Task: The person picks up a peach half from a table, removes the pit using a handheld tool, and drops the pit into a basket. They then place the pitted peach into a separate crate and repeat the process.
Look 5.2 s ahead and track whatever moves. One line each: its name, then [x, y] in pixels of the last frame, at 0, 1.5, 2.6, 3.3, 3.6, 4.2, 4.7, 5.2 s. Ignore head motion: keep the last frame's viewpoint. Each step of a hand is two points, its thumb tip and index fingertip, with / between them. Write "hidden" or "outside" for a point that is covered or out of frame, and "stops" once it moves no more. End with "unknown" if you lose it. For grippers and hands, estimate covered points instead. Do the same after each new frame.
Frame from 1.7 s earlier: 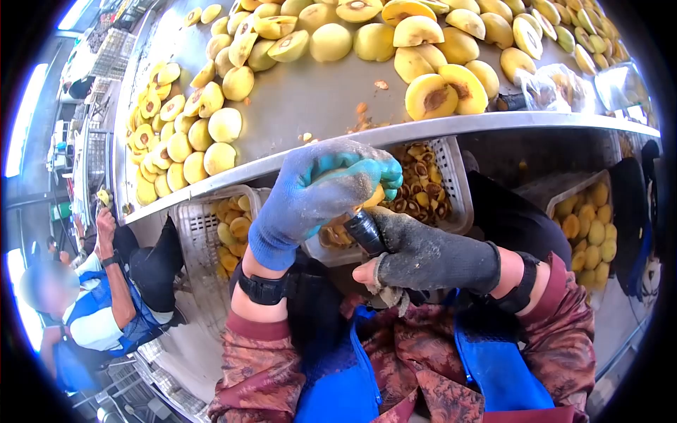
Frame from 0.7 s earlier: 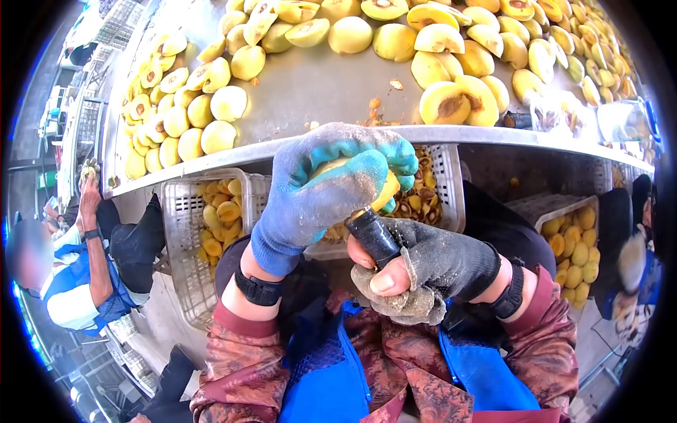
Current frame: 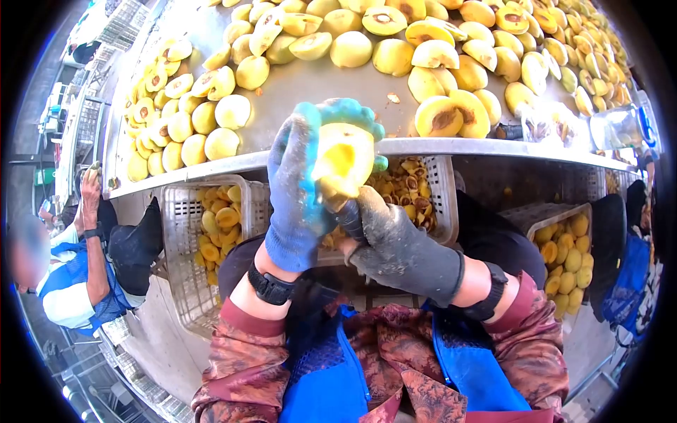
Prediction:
black-handled pitting tool: [350, 217] [358, 243] [370, 161] [359, 170] [359, 181] hidden hidden hidden
yellow peach half: hidden hidden [331, 142] [338, 155] [345, 163] [356, 149] [317, 160] [276, 174]
left hand: [298, 111]/[353, 109] [197, 162]/[175, 132] [284, 97]/[343, 91] [302, 126]/[338, 100] [302, 136]/[341, 106] [366, 146]/[374, 132] [285, 191]/[283, 174] [256, 159]/[271, 137]
right hand: [338, 238]/[337, 199] [381, 243]/[374, 236] [361, 189]/[376, 157] [356, 193]/[365, 170] [351, 213]/[354, 169] [431, 128]/[436, 103] [389, 111]/[387, 87] [339, 184]/[339, 158]

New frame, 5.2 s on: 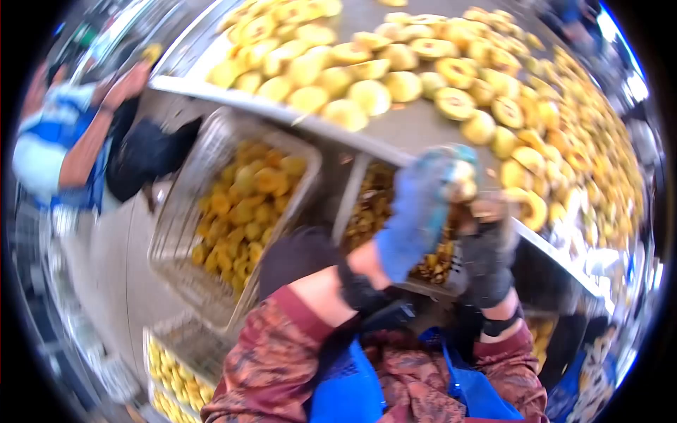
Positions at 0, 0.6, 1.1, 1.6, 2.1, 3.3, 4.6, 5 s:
black-handled pitting tool: hidden [474, 204] [469, 219] [475, 230] [470, 243] [494, 260] [454, 250] [495, 222]
yellow peach half: [460, 182] [479, 188] [486, 202] [497, 209] [509, 218] [512, 234] hidden hidden
yellow peach half: [455, 103] [455, 103] [455, 103] [455, 103] [455, 103] [455, 103] [455, 103] [455, 132]
left hand: [459, 163]/[468, 155] [481, 166]/[486, 152] [483, 177]/[490, 165] [502, 186]/[503, 177] [521, 197]/[511, 190] [525, 220]/[518, 224] [459, 101]/[472, 78] [464, 137]/[467, 116]
right hand: [464, 212]/[481, 195] [461, 223]/[477, 197] [454, 239]/[473, 202] [465, 245]/[476, 217] [459, 263]/[463, 231] [486, 285]/[485, 279] [463, 255]/[462, 248] [482, 236]/[497, 209]

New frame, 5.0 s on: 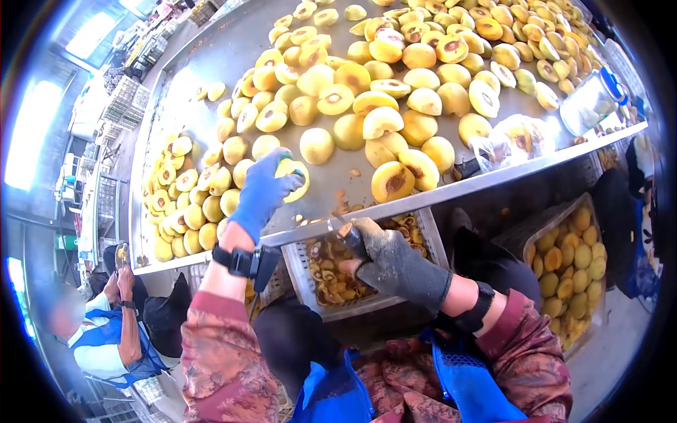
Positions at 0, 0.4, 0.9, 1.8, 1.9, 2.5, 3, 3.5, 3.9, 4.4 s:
black-handled pitting tool: [353, 240] [351, 231] [341, 233] [336, 252] [336, 256] [347, 259] [351, 264] [351, 273] [353, 281] [355, 300]
yellow peach half: [292, 180] [319, 215] [311, 224] [321, 243] [322, 246] [336, 239] [348, 238] [346, 244] [341, 251] [337, 265]
left hand: [296, 180]/[290, 157] [309, 219]/[308, 181] [279, 206]/[298, 189] [292, 226]/[310, 208] [293, 230]/[312, 210] [313, 222]/[332, 200] [338, 226]/[348, 209] [350, 228]/[360, 221] [353, 244]/[364, 232] [347, 264]/[364, 241]
right hand: [345, 264]/[345, 229] [336, 253]/[344, 222] [336, 254]/[340, 226] [336, 274]/[335, 246] [337, 277]/[333, 248] [340, 289]/[336, 257] [345, 291]/[340, 260] [346, 297]/[338, 274] [343, 314]/[332, 287] [351, 331]/[354, 325]

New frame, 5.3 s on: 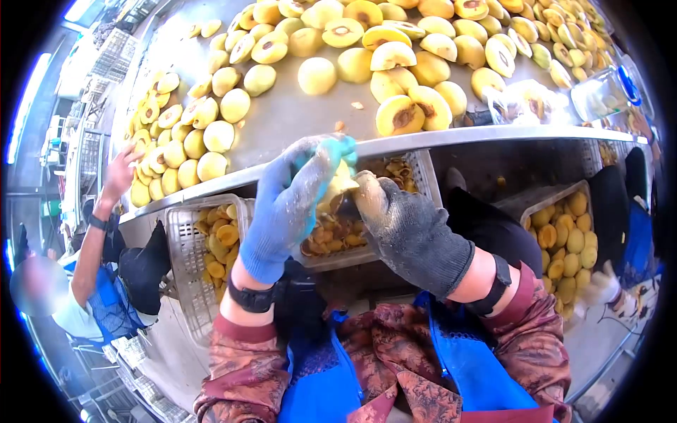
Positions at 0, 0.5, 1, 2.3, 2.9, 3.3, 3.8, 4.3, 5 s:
black-handled pitting tool: [357, 198] [369, 197] [373, 199] [358, 158] [349, 161] [347, 171] [338, 176] [343, 183] [358, 206]
yellow peach half: [335, 182] [211, 216] hidden hidden hidden hidden hidden hidden hidden
yellow peach half: [316, 76] [316, 76] [316, 76] [313, 137] [322, 149] [330, 156] [325, 162] [332, 164] [346, 167]
peach pit with flesh: hidden hidden hidden [313, 133] [333, 143] [340, 148] [335, 157] [340, 162] hidden
left hand: [327, 155]/[342, 146] [221, 219]/[212, 194] [332, 147]/[331, 118] [272, 107]/[318, 96] [286, 123]/[317, 97] [303, 139]/[324, 109] [302, 147]/[321, 119] [309, 147]/[327, 122] [356, 164]/[361, 140]
right hand: [363, 207]/[361, 194] [382, 201]/[378, 192] [384, 200]/[387, 196] [354, 189]/[355, 144] [349, 182]/[350, 147] [347, 192]/[339, 149] [337, 207]/[336, 164] [340, 209]/[339, 170] [352, 230]/[348, 221]

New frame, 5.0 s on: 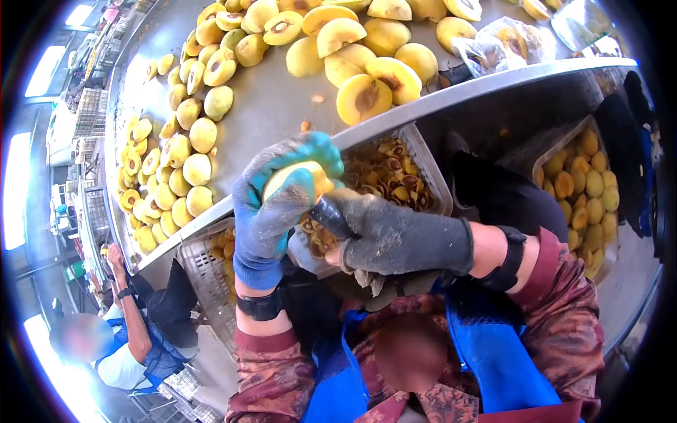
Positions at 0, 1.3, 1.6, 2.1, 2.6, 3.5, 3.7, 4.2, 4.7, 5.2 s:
black-handled pitting tool: [330, 217] [340, 253] [335, 253] [331, 228] [330, 204] [379, 169] [402, 105] [295, 149] [295, 177] [303, 193]
yellow peach half: [298, 182] [283, 213] [281, 210] [288, 198] [216, 256] hidden hidden hidden hidden hidden
yellow peach half: [364, 99] [364, 99] [364, 99] [364, 99] [364, 99] [335, 89] [272, 121] [284, 186] [258, 183] [272, 190]
peach pit with flesh: hidden hidden hidden [311, 201] [306, 216] hidden hidden hidden hidden hidden
left hand: [301, 179]/[313, 144] [321, 218]/[329, 179] [310, 208]/[326, 166] [266, 178]/[307, 137] [223, 232]/[218, 210] [335, 91]/[331, 63] [268, 112]/[269, 82] [261, 162]/[283, 140] [204, 170]/[247, 133] [223, 177]/[255, 148]
right hand: [327, 246]/[324, 235] [333, 293]/[327, 273] [331, 298]/[329, 279] [333, 268]/[317, 226] [357, 209]/[340, 192] [404, 171]/[397, 163] [380, 132]/[384, 87] [304, 170]/[279, 121] [295, 202]/[285, 165] [308, 202]/[301, 184]

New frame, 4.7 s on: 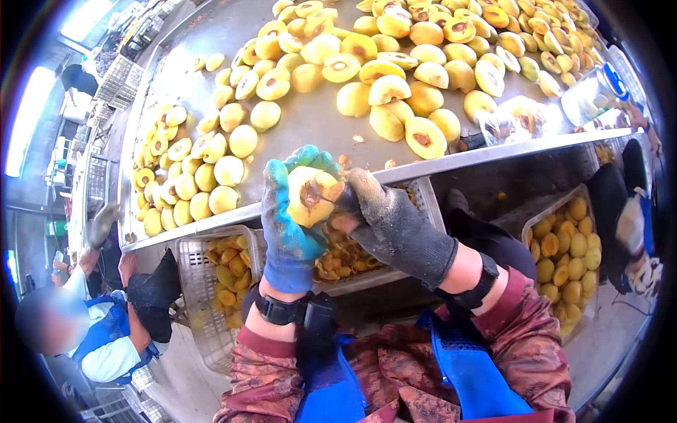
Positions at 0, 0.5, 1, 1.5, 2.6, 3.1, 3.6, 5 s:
black-handled pitting tool: [346, 198] [341, 213] [339, 221] [354, 233] [364, 264] [352, 246] [378, 250] [367, 181]
yellow peach half: [311, 196] [323, 204] [328, 209] [342, 210] [342, 225] [339, 201] hidden hidden
yellow peach half: [389, 89] [389, 89] [389, 89] [389, 89] [389, 89] [389, 89] [389, 89] [331, 182]
left hand: [272, 171]/[312, 153] [289, 182]/[318, 166] [303, 191]/[325, 174] [316, 181]/[345, 175] [365, 224]/[375, 212] [298, 166]/[344, 159] [241, 189]/[227, 159] [320, 184]/[315, 144]
right hand: [339, 217]/[341, 186] [344, 221]/[341, 206] [338, 248]/[337, 213] [349, 257]/[342, 231] [359, 292]/[362, 286] [344, 263]/[344, 241] [383, 259]/[377, 252] [349, 192]/[339, 181]

